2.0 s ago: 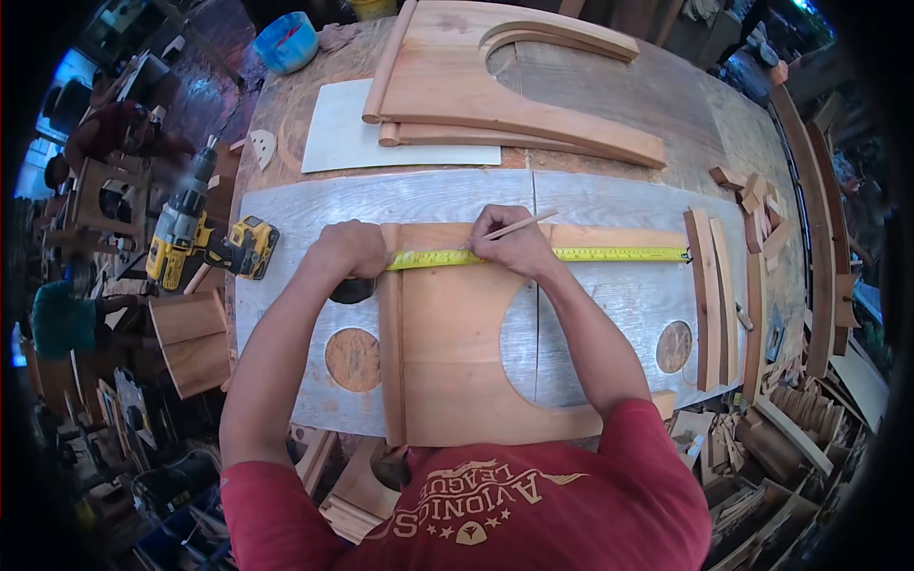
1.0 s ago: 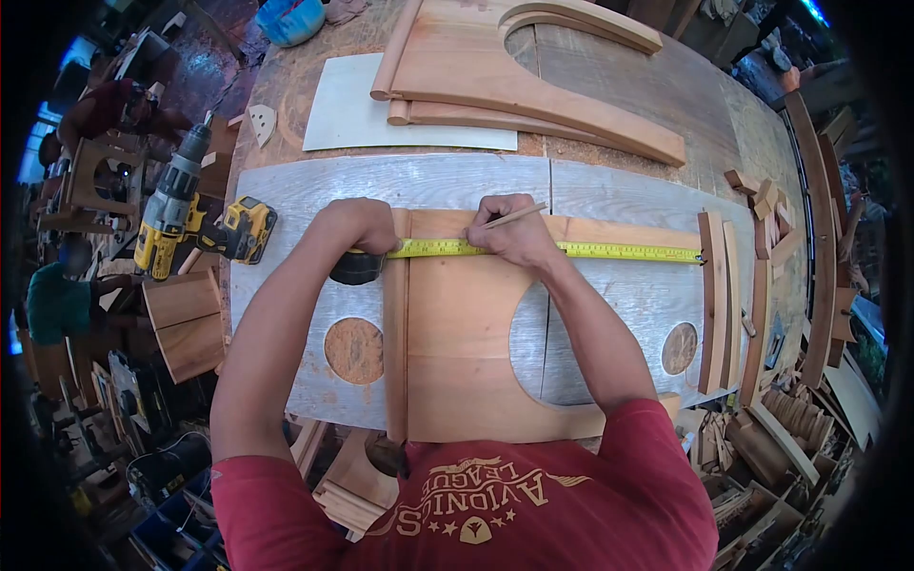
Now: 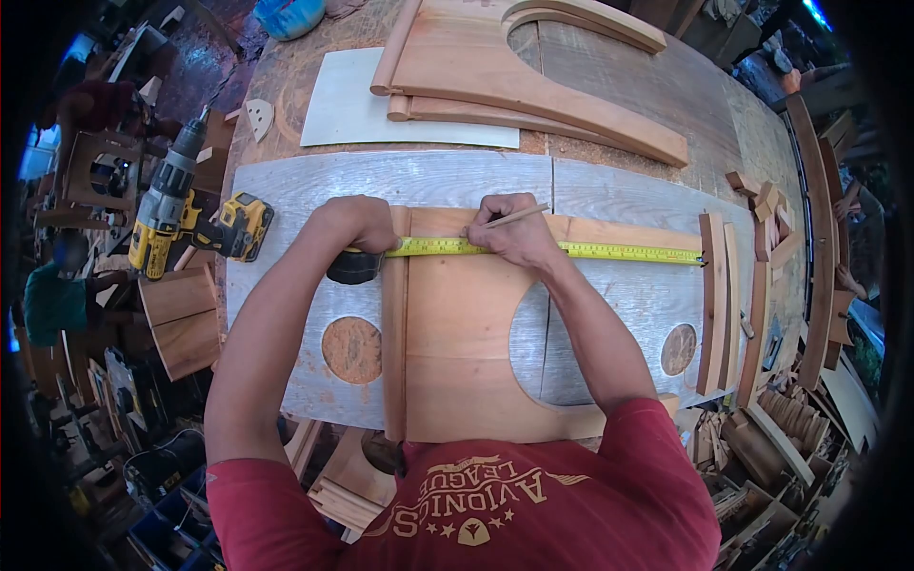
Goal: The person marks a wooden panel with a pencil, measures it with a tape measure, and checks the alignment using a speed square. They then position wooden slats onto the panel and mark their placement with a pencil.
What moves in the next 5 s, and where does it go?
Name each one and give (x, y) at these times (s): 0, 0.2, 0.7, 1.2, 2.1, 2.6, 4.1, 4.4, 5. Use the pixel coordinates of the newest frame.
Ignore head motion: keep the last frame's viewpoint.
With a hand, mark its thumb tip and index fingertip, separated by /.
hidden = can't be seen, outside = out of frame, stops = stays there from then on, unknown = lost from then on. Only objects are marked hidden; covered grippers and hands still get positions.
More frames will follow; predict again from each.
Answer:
yellow and black tape measure: (356, 264) (355, 265) (349, 329) (336, 412) (322, 359) stops
wooden pencil: (514, 216) (514, 216) (580, 275) (627, 456) (718, 403) (745, 382) (599, 466) (587, 466) (596, 466)
wooden panel with arched cutout: (466, 327) (466, 327) (466, 327) (466, 327) (458, 341) (495, 337) (527, 366) stops
curved wooden slat: (715, 304) (715, 304) (715, 304) (715, 304) (712, 293) (721, 319) (565, 346) (559, 350) (554, 350)
left hand: (390, 244)/(370, 235) (394, 245)/(371, 237) (398, 326)/(380, 303) (337, 393)/(333, 367) (426, 405)/(385, 397) (461, 418)/(427, 410) (537, 244)/(524, 221) (545, 261)/(525, 236) (534, 250)/(514, 220)
right hand: (472, 232)/(482, 234) (473, 232)/(483, 234) (540, 269)/(551, 273) (604, 432)/(596, 436) (707, 365)/(727, 349) (726, 392)/(718, 369) (577, 464)/(571, 456) (565, 462)/(581, 448) (571, 463)/(569, 449)

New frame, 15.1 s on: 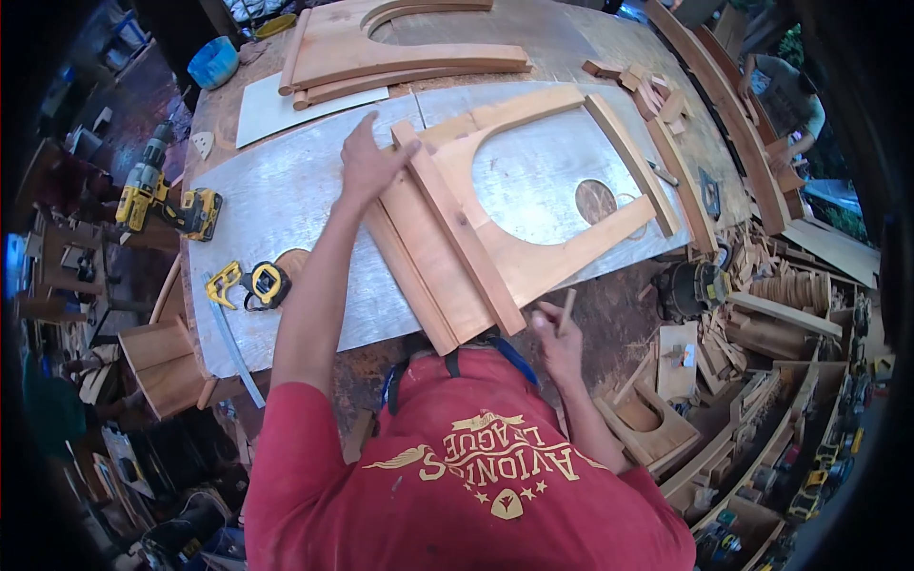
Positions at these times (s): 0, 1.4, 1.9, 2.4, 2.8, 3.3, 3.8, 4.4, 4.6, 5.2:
wooden pencil: (566, 313) (554, 295) (484, 367) hidden hidden hidden hidden hidden hidden hidden
curved wooden slat: (458, 224) (463, 228) (465, 239) (433, 193) (449, 215) (458, 235) (464, 229) (481, 219) stops
left hand: (418, 148)/(377, 118) (457, 232)/(427, 187) (455, 209)/(444, 181) (446, 204)/(442, 181) (453, 195)/(444, 180) (452, 229)/(444, 189) (388, 154)/(372, 127) (427, 133)/(416, 124) (421, 131)/(415, 127) (413, 128)/(413, 131)
right hand: (537, 317)/(542, 307) (538, 293)/(531, 284) (466, 363)/(458, 346) (374, 177)/(378, 165) (458, 316)/(465, 301) (543, 366)/(554, 355) (509, 336)/(527, 317) (530, 313)/(535, 306) (526, 314)/(530, 308) (527, 310)/(526, 311)

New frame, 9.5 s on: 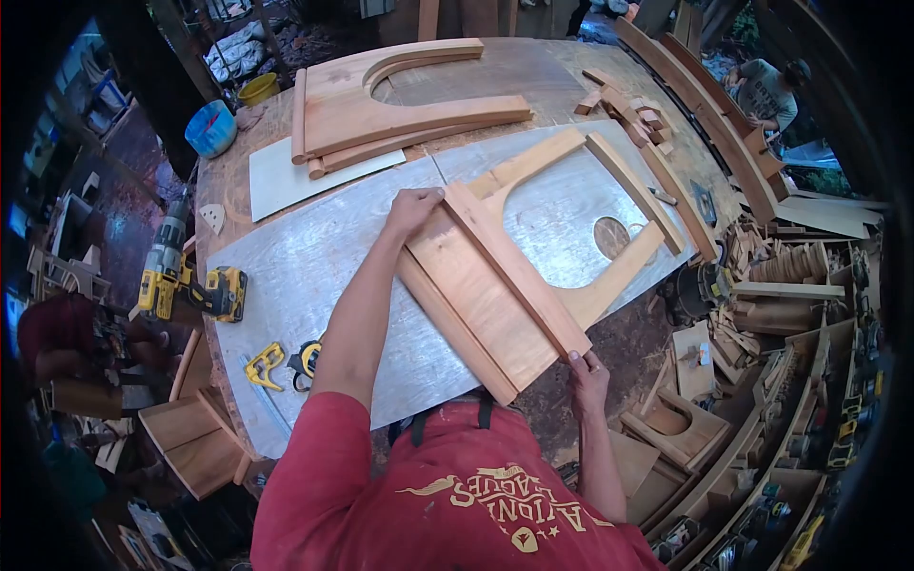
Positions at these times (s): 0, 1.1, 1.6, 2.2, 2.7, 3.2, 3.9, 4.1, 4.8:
left hand: (441, 193)/(438, 194) (441, 193)/(438, 194) (441, 193)/(437, 196) (442, 194)/(439, 197) (440, 192)/(438, 194) (440, 193)/(438, 196) (444, 195)/(414, 172) (505, 244)/(473, 192) (522, 282)/(484, 234)
right hand: (573, 352)/(570, 349) (572, 354)/(571, 346) (572, 355)/(570, 347) (573, 354)/(572, 347) (573, 348)/(570, 347) (573, 353)/(573, 346) (617, 366)/(622, 358) (700, 320)/(677, 321) (577, 210)/(563, 207)

